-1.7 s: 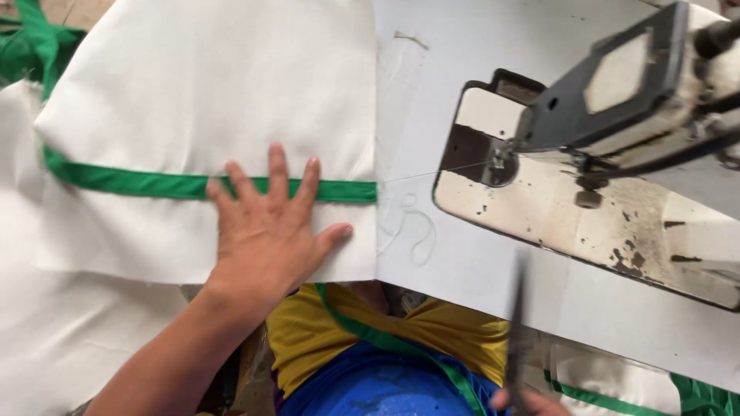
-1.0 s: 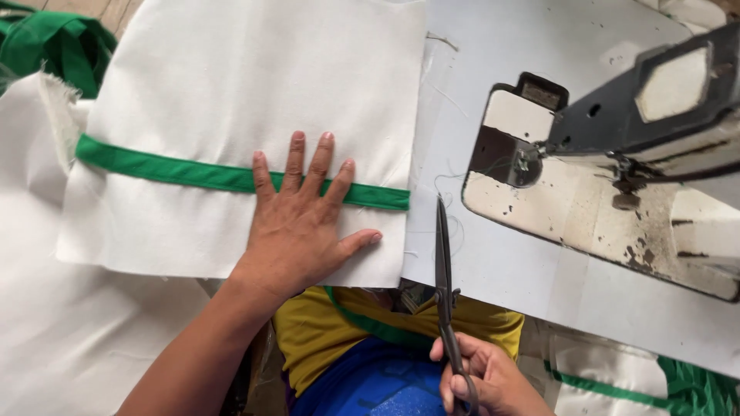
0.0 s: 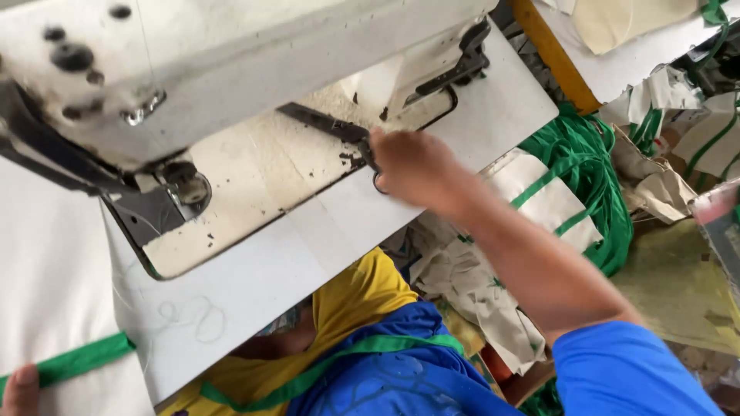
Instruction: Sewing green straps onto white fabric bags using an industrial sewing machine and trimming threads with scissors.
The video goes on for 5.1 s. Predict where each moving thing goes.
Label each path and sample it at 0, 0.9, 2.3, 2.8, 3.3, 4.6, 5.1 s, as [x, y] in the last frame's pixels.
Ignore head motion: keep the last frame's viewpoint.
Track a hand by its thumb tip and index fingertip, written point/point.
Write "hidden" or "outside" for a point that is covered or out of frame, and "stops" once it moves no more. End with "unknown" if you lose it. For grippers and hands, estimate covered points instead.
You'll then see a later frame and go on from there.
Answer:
white fabric bag panel: hidden [34, 300] [141, 328] [129, 324] [115, 359] [74, 367] [91, 368]
green fabric strap: hidden [46, 412] outside outside outside outside outside
right hand: [366, 206]/[367, 173] [416, 179]/[429, 169] outside unknown

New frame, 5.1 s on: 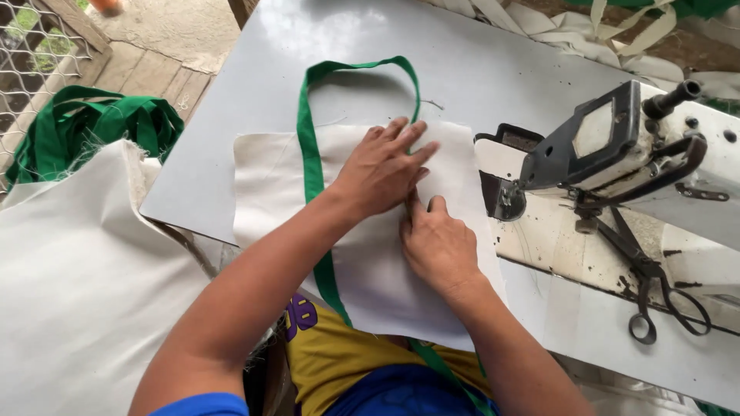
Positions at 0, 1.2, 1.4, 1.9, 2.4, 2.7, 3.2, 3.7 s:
white fabric bag panel: [370, 237] [418, 252] [412, 249] [428, 246] [423, 245] [420, 242] [427, 242] [421, 245]
green fabric strap: [353, 65] [464, 128] [462, 116] [492, 157] [485, 160] [491, 160] stops
left hand: [420, 166]/[422, 149] [451, 257]/[469, 235] [447, 257]/[458, 223] [481, 237]/[496, 203] [473, 237]/[491, 204] [485, 231]/[512, 208] [480, 234]/[484, 211] [484, 232]/[489, 209]
right hand: [407, 223]/[414, 195] [497, 277]/[508, 244] [489, 271]/[502, 237] [579, 218]/[581, 217] [517, 200]/[527, 209] [513, 227]/[515, 231] [555, 236]/[575, 253] [537, 252]/[556, 246]

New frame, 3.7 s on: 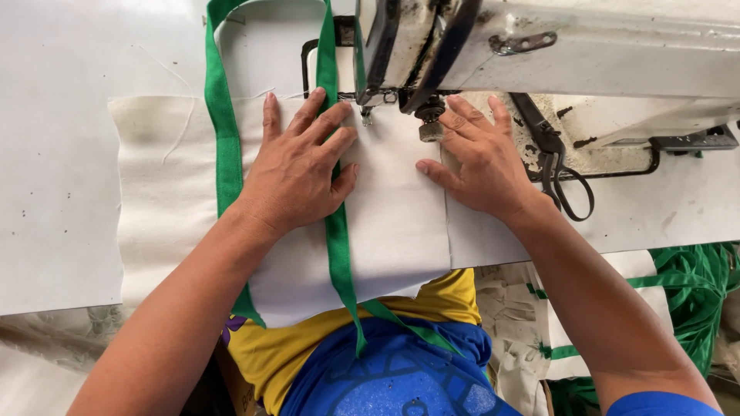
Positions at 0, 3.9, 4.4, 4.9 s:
white fabric bag panel: [287, 208] [310, 233] [306, 242] [305, 223]
green fabric strap: [327, 75] [371, 235] [369, 242] [366, 230]
left hand: [351, 167]/[348, 136] [338, 168]/[325, 156] unknown
right hand: [421, 164]/[444, 148] [373, 361]/[380, 362] [376, 372]/[387, 364] [372, 376]/[385, 369]

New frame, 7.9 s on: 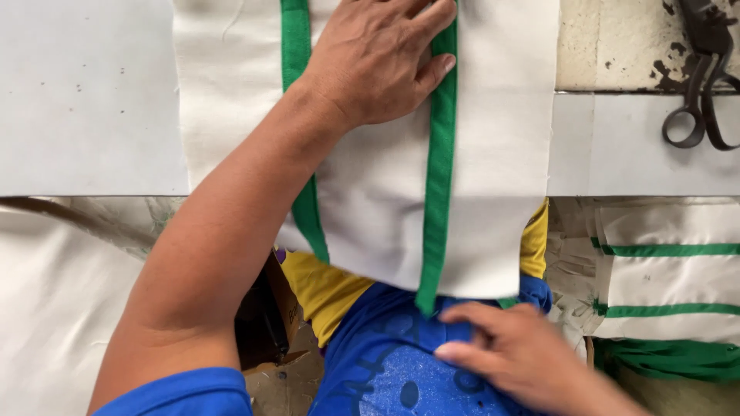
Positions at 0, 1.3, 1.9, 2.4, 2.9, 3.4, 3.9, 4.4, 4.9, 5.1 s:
white fabric bag panel: [370, 139] [378, 103] [376, 104] [375, 103] [373, 102] [380, 106] [367, 118] [377, 158] [371, 159] [372, 167]
green fabric strap: [441, 150] [452, 109] [452, 109] [454, 105] [454, 109] [454, 112] [441, 145] [452, 167] [448, 170] [451, 176]
left hand: [453, 56]/[456, 0] [461, 60]/[452, 13] [460, 64]/[449, 18] [463, 53]/[448, 12] [461, 48]/[446, 3] [461, 49]/[449, 20] [452, 292]/[427, 258] [427, 298]/[438, 295] [442, 298]/[440, 304] [442, 300]/[440, 299]
right hand: [447, 327]/[448, 311] [499, 30]/outside [499, 30]/outside [500, 27]/outside [501, 21]/outside [649, 167]/[664, 153] [440, 274]/[451, 287] [446, 307]/[456, 331] [452, 316]/[464, 335] [464, 324]/[475, 322]

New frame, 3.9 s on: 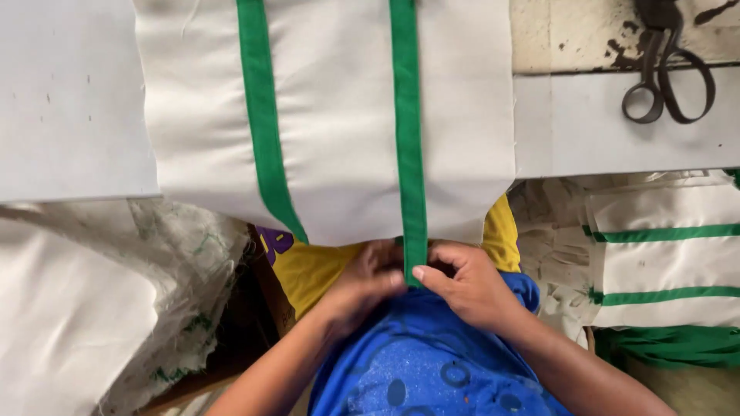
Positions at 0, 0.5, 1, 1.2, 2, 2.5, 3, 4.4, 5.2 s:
white fabric bag panel: [333, 116] [343, 154] [338, 155] [339, 162] [351, 142] [348, 133] [346, 123] [325, 52] outside
green fabric strap: [408, 139] [417, 159] [415, 162] [416, 167] [409, 140] [408, 138] [411, 136] [406, 30] outside
left hand: [424, 283]/[403, 251] [399, 290]/[412, 287] [414, 289]/[413, 295] [413, 291]/[413, 290] [381, 153]/[361, 151] [410, 89]/[392, 47] [418, 86]/[398, 45] [386, 8]/outside [363, 60]/[409, 64]
right hand: [413, 266]/[426, 279] [419, 297]/[430, 322] [426, 306]/[439, 325] [433, 312]/[442, 310] [430, 317]/[408, 295] [429, 313]/[408, 291] [426, 293]/[411, 275] [419, 127]/[410, 116] [421, 128]/[422, 64]

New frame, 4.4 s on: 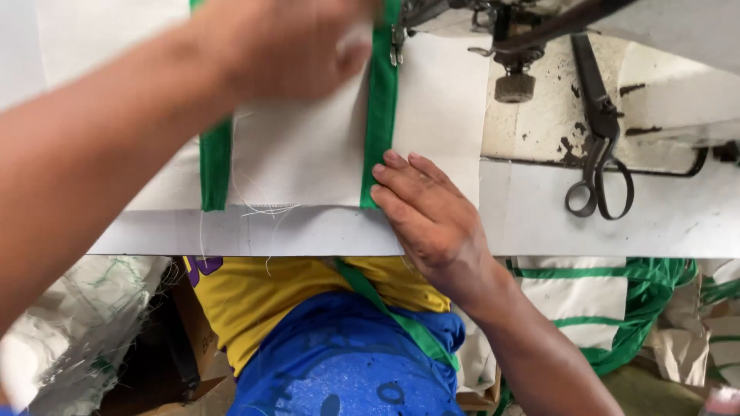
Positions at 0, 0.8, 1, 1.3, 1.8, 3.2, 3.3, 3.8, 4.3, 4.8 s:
white fabric bag panel: [289, 116] outside outside outside outside [154, 100] [148, 101] [192, 139] [431, 185] [447, 168]
green fabric strap: [380, 110] outside outside outside outside outside outside [31, 22] [357, 206] [386, 195]
left hand: [359, 69]/[341, 38] [330, 125]/[378, 136] [330, 74]/[382, 85] [336, 34]/[376, 54] [351, 61]/[392, 62] [349, 72]/[369, 39] [321, 68]/[335, 17] [281, 98]/[280, 24] [374, 134]/[378, 105] [386, 145]/[378, 113]
right hand: [383, 210]/[375, 197] [383, 201]/[390, 137] [395, 169]/[393, 102] [430, 97]/[431, 76] [458, 89]/[458, 70] [292, 256]/[304, 211] [268, 274]/[279, 223] [294, 269]/[323, 216] [470, 144]/[492, 108] [486, 130]/[500, 89]

